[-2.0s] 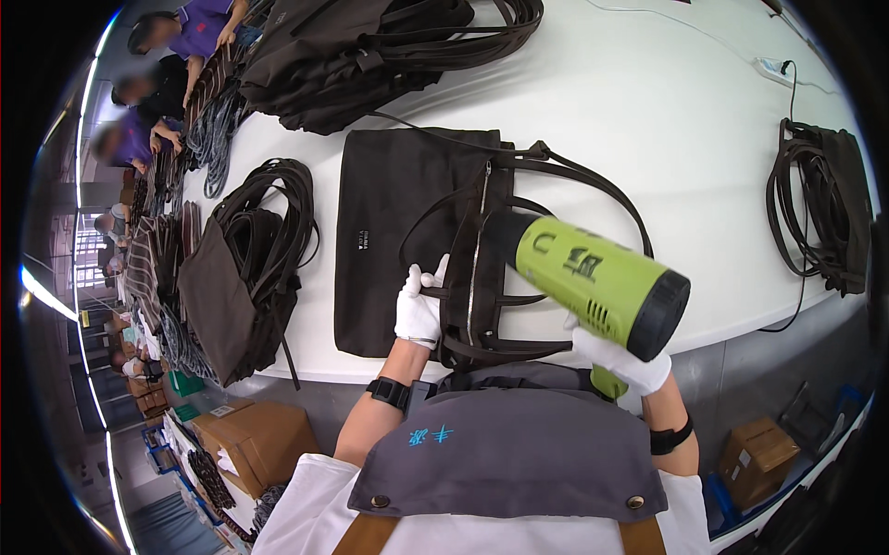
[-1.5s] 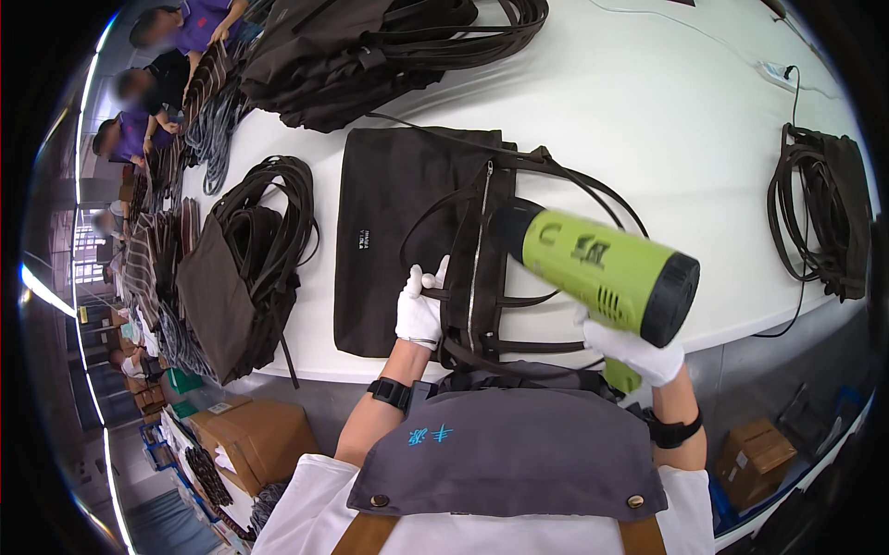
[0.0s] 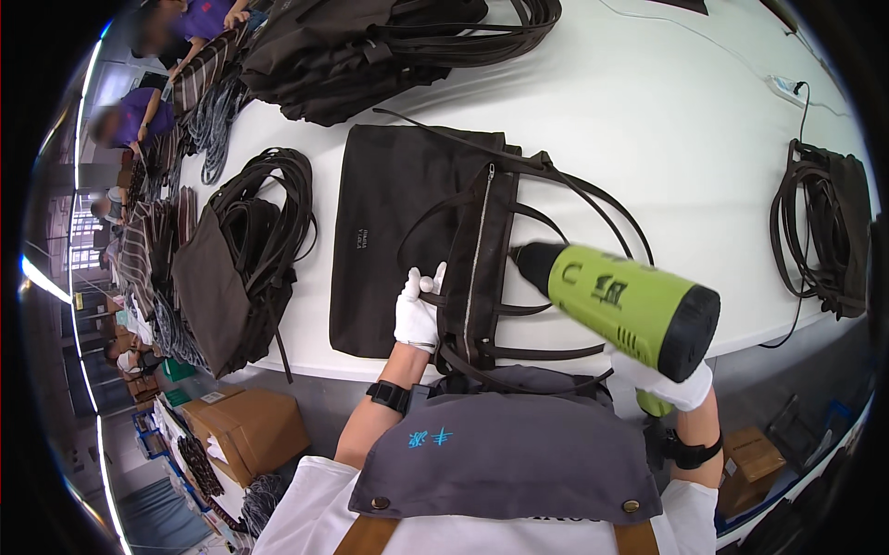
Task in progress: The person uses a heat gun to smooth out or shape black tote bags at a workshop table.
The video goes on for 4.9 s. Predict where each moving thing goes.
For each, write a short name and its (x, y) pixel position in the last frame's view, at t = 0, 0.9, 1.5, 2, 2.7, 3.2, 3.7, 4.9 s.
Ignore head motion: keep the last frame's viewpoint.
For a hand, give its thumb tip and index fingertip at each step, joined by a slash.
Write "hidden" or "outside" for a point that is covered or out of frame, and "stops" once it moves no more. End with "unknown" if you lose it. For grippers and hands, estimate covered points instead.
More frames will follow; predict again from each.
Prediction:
green heat gun: (621, 305) (613, 281) (603, 228) (602, 223) (592, 265) (605, 267) (613, 236) (659, 435)
left hand: (406, 270)/(418, 293) (409, 269)/(418, 291) (404, 269)/(413, 293) (405, 269)/(414, 293) (405, 271)/(415, 293) (407, 269)/(418, 292) (409, 267)/(423, 291) (499, 368)/(520, 330)
right hand: (614, 368)/(608, 332) (607, 347)/(604, 307) (590, 296)/(586, 253) (590, 297)/(584, 267) (596, 322)/(591, 280) (597, 325)/(594, 301) (601, 305)/(597, 282) (604, 473)/(627, 441)

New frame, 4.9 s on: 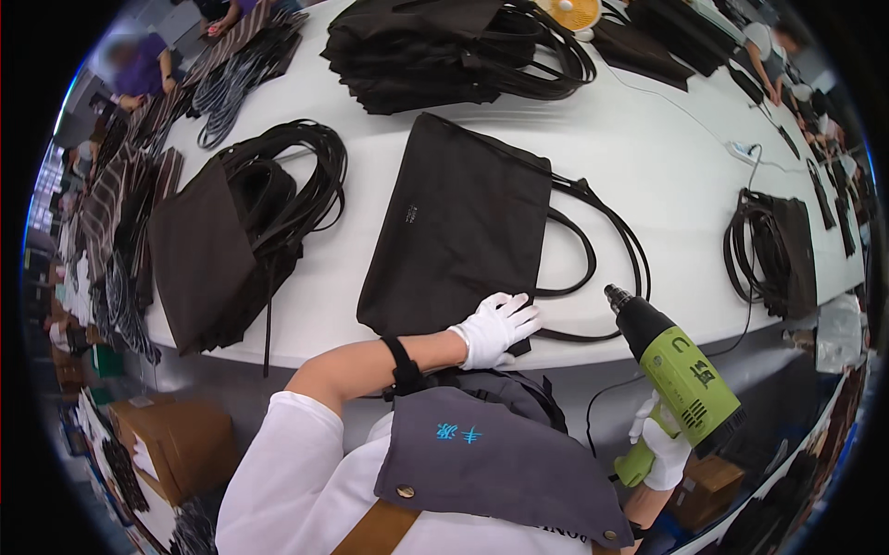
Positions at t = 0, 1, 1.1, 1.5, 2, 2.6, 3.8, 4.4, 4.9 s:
green heat gun: (681, 377) (579, 373) (592, 368) (596, 368) (573, 405) (578, 397) (511, 398) (516, 416) (525, 421)
black tote bag: (461, 233) (488, 217) stops
left hand: (515, 358)/(538, 320) (562, 239)/(556, 249) (561, 239)/(556, 249) (561, 238)/(556, 249) (484, 313)/(473, 285) (481, 289)/(459, 274) (411, 298)/(434, 283) (419, 292)/(441, 290) (421, 275)/(435, 267)
right hand: (642, 424)/(654, 392) (541, 404)/(551, 390) (546, 400)/(556, 386) (551, 398)/(559, 386) (540, 437)/(551, 422) (541, 430)/(553, 413) (485, 447)/(500, 424) (488, 454)/(507, 432) (497, 461)/(513, 439)

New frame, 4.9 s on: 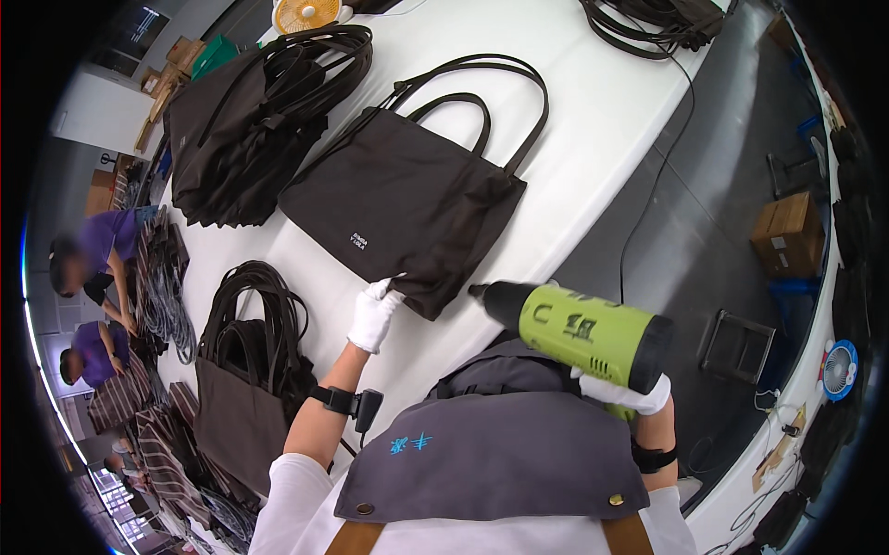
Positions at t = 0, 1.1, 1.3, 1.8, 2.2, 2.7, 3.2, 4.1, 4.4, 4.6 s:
green heat gun: (576, 330) (594, 292) (629, 236) (641, 235) (597, 224) (641, 203) (684, 254) (607, 217) (594, 242) (620, 250)
black tote bag: (406, 208) (402, 207) (407, 204) (411, 210) (425, 218) (354, 102) (427, 174) (419, 174) (415, 177) (428, 171)
left hand: (401, 297)/(405, 281) (447, 310)/(438, 266) (506, 303)/(498, 247) (537, 250)/(531, 209) (338, 199)/(318, 198) (300, 75)/(279, 75) (503, 277)/(493, 265) (476, 163)/(482, 164) (481, 169)/(475, 175) (493, 237)/(460, 233)
right hand: (585, 384)/(582, 354) (603, 341)/(601, 315) (612, 294)/(612, 278) (618, 297)/(620, 264) (590, 288)/(590, 261) (619, 264)/(619, 243) (656, 303)/(664, 279) (590, 279)/(588, 261) (597, 300)/(593, 275) (608, 306)/(607, 282)

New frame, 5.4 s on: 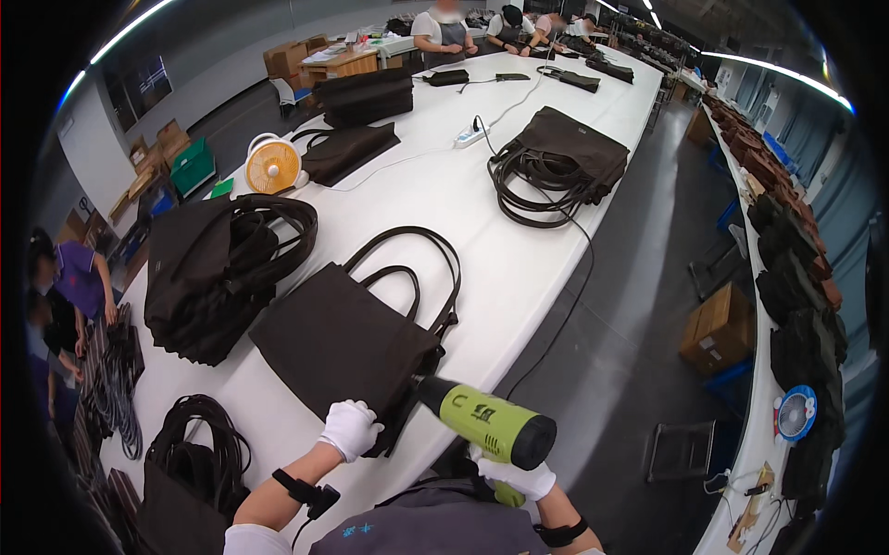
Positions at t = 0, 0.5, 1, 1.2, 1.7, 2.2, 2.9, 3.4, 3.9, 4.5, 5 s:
green heat gun: (485, 420) (486, 451) (466, 462) (465, 474) (482, 440) (524, 380) (466, 408) (397, 346) (324, 295) (342, 283) (341, 280)
black tote bag: (347, 354) (349, 357) (352, 361) (357, 361) (358, 358) (347, 346) (348, 359) (324, 351) stops
left hand: (381, 426)/(363, 423) (375, 411)/(360, 418) (346, 405)/(349, 404) (339, 399)/(340, 397) (342, 410)/(338, 413) (405, 438)/(401, 396) (379, 479)/(383, 479) (309, 375)/(307, 377) (273, 343)/(273, 345) (260, 330)/(273, 340) (247, 329)/(261, 337)
right hand: (481, 470)/(478, 446) (487, 493)/(484, 471) (471, 510)/(464, 474) (472, 510)/(465, 478) (485, 478)/(484, 463) (509, 425)/(510, 412) (487, 431)/(470, 411) (422, 384)/(407, 370) (341, 331)/(334, 323) (355, 321)/(347, 310) (354, 318)/(346, 303)

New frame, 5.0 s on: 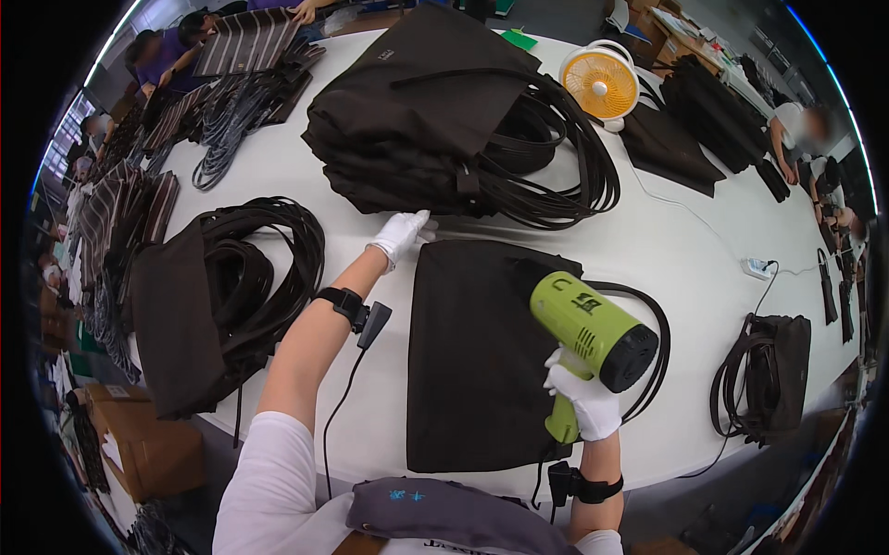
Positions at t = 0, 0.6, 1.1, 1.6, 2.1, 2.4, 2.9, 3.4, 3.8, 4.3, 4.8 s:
green heat gun: (583, 321) (640, 336) (653, 354) (634, 374) (624, 372) (584, 426) (621, 432) (643, 418) (646, 422) (614, 470) (597, 475)
left hand: (431, 210)/(436, 225) (495, 227)/(482, 226) (560, 354)/(575, 316) (536, 464)/(563, 434) (506, 492)/(532, 464) (475, 480)/(490, 461) (515, 462)/(542, 427) (546, 454)/(569, 419) (543, 448)/(563, 412) (423, 425)/(420, 426) (416, 402)/(402, 423)
right hand: (553, 370)/(561, 344) (602, 381)/(613, 362) (621, 398)/(634, 375) (611, 419)/(622, 397) (591, 422)/(597, 405) (574, 466)/(578, 442) (589, 473)/(596, 455) (608, 460)/(618, 444) (614, 465)/(622, 447) (596, 505)/(601, 483) (565, 518)/(571, 501)

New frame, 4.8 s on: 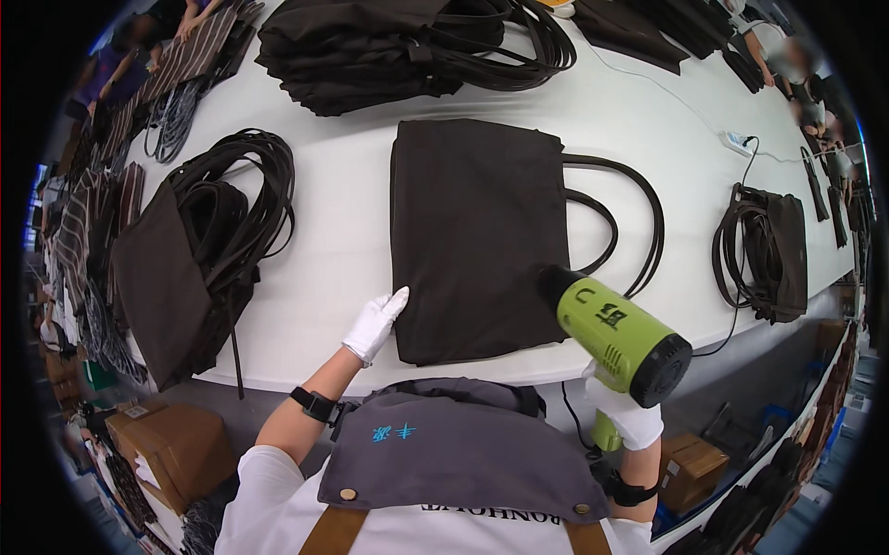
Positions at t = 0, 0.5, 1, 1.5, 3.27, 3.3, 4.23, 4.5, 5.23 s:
green heat gun: (614, 330) (521, 340) (549, 380) (530, 394) (481, 439) (484, 437) (498, 451) (589, 447) (621, 363)
left hand: (407, 291)/(398, 319) (420, 291)/(418, 302) (435, 325)/(416, 328) (418, 342)/(405, 356) (396, 337)/(387, 351) (396, 338)/(387, 352) (396, 356)/(387, 359) stops
right hand: (590, 386)/(592, 366) (519, 397)/(519, 364) (523, 433)/(530, 402) (497, 442)/(513, 415) (462, 484)/(484, 451) (466, 481)/(486, 450) (489, 489)/(498, 462) (546, 487)/(560, 463) (582, 412)/(596, 393)

